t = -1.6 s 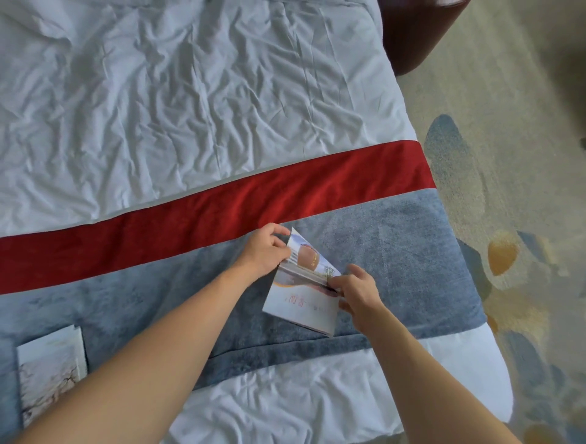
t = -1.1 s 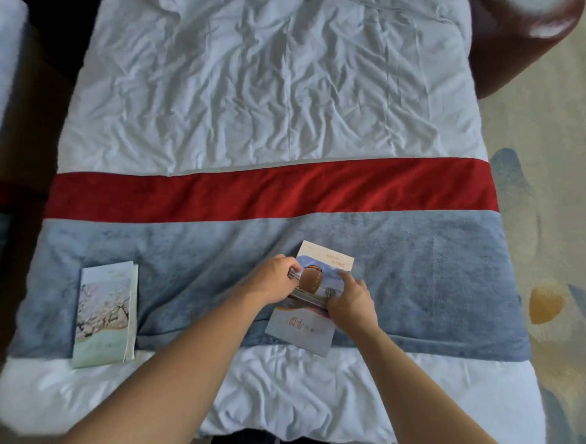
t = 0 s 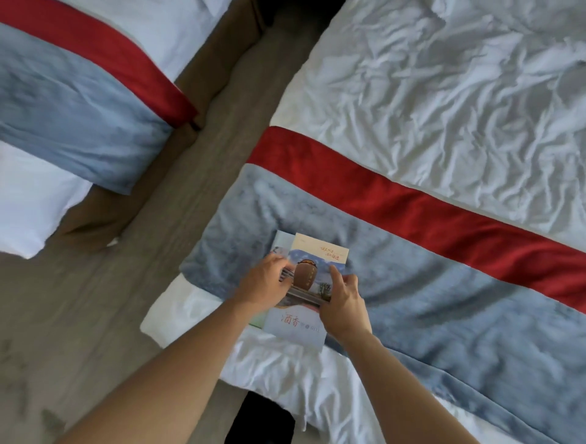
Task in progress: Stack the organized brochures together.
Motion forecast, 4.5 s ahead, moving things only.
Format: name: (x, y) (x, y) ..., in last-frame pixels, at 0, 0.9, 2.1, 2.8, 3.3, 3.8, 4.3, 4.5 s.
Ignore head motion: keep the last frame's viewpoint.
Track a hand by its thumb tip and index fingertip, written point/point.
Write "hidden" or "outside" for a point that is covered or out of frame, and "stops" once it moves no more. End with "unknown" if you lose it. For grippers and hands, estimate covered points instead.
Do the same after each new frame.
brochure with brown jar picture: (307, 291) (291, 276) (291, 285) (288, 286) (289, 285) (290, 284) (297, 241) (301, 238)
left hand: (286, 279)/(290, 270) (289, 308)/(290, 260) (294, 266)/(288, 226) (290, 267)/(297, 233) (284, 278)/(287, 235) (277, 282)/(268, 259) (283, 242)/(272, 220) (283, 234)/(272, 219)
right hand: (323, 301)/(329, 265) (280, 305)/(297, 266) (303, 272)/(330, 245) (293, 279)/(311, 241) (304, 289)/(322, 252) (308, 294)/(318, 284) (319, 257)/(322, 242) (323, 250)/(326, 241)

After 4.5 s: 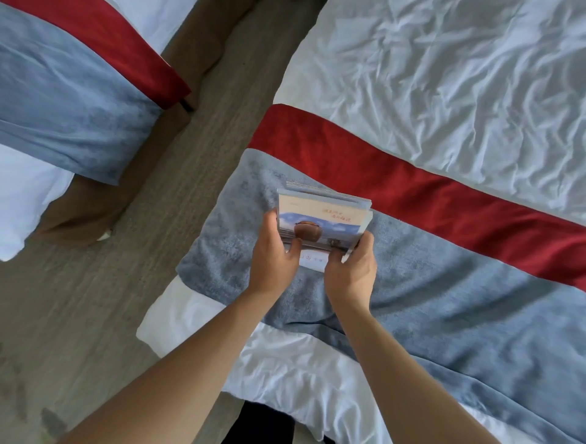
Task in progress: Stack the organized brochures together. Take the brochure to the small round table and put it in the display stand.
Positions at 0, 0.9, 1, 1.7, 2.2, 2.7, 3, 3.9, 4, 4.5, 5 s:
brochure with brown jar picture: (319, 238) (332, 240) (344, 237) outside hidden hidden hidden hidden hidden hidden hidden
left hand: (297, 233)/(284, 215) (309, 222)/(317, 188) (317, 221)/(326, 182) outside unknown
right hand: (344, 251)/(349, 241) (351, 245)/(376, 198) (364, 243)/(392, 192) outside unknown

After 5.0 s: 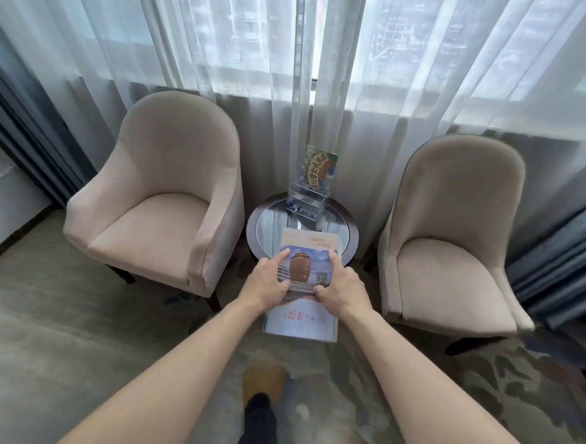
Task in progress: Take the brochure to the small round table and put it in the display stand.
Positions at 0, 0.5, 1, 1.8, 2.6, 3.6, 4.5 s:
brochure with brown jar picture: (305, 284) (290, 228) (297, 218) (287, 233) (288, 231) (289, 229) (304, 178)
left hand: (287, 279)/(286, 245) (277, 222)/(278, 201) (285, 216)/(288, 200) (278, 233)/(283, 221) (282, 229)/(282, 222) (279, 221)/(280, 219) (298, 166)/(296, 165)
right hand: (316, 284)/(334, 248) (296, 225)/(311, 203) (304, 217)/(314, 202) (293, 234)/(304, 224) (295, 235)/(302, 229) (302, 229)/(305, 227) (318, 178)/(321, 178)

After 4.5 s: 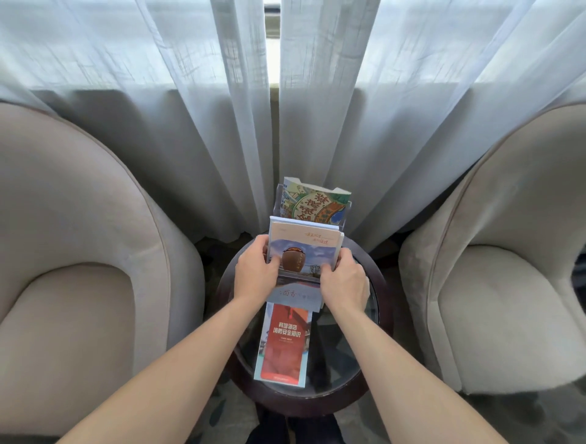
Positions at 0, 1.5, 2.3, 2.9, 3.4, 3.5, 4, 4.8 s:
brochure with brown jar picture: (301, 265) (314, 197) (312, 223) (305, 231) (307, 227) (308, 227) stops
left hand: (283, 244)/(277, 236) (296, 176)/(293, 169) (296, 203)/(293, 197) (287, 216)/(286, 206) (288, 219)/(282, 200) (289, 218)/(285, 199) (293, 229)/(287, 212) (301, 236)/(292, 213)
right hand: (326, 256)/(332, 257) (340, 188)/(344, 188) (335, 214)/(339, 215) (330, 222)/(335, 225) (328, 222)/(333, 213) (332, 222)/(336, 213) (327, 230)/(341, 221) (319, 236)/(336, 219)

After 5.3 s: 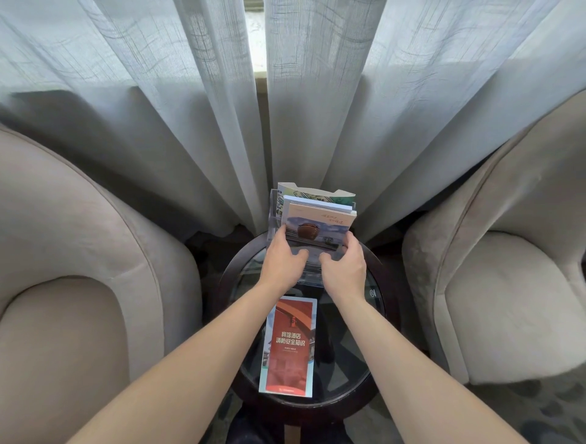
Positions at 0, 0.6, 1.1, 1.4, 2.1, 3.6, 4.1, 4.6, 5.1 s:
brochure with brown jar picture: (315, 236) (314, 236) (318, 223) stops
red brochure with light blue border: (289, 345) (289, 345) (288, 346) (290, 347) (291, 348) (311, 244) (312, 250) (312, 259) (309, 255)
left hand: (305, 250)/(294, 225) (288, 256)/(276, 237) (275, 316)/(261, 302) (282, 338)/(267, 323) (277, 339)/(272, 328) (286, 236)/(280, 233) (289, 249)/(285, 245) (291, 257)/(286, 251) (295, 266)/(284, 243)
right hand: (324, 253)/(341, 230) (324, 265)/(338, 251) (306, 328)/(317, 319) (304, 347)/(313, 338) (300, 351)/(306, 339) (336, 241)/(342, 242) (336, 254)/(339, 254) (327, 264)/(337, 251) (326, 269)/(342, 248)

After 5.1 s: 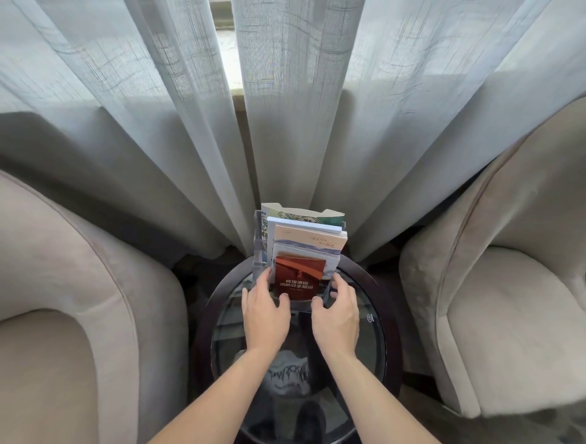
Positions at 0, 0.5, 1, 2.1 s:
left hand: (283, 293)/(271, 268) (288, 298)/(270, 260) (286, 298)/(267, 261) (290, 304)/(281, 265)
right hand: (317, 295)/(334, 272) (314, 301)/(334, 269) (315, 302)/(335, 272) (306, 304)/(319, 272)

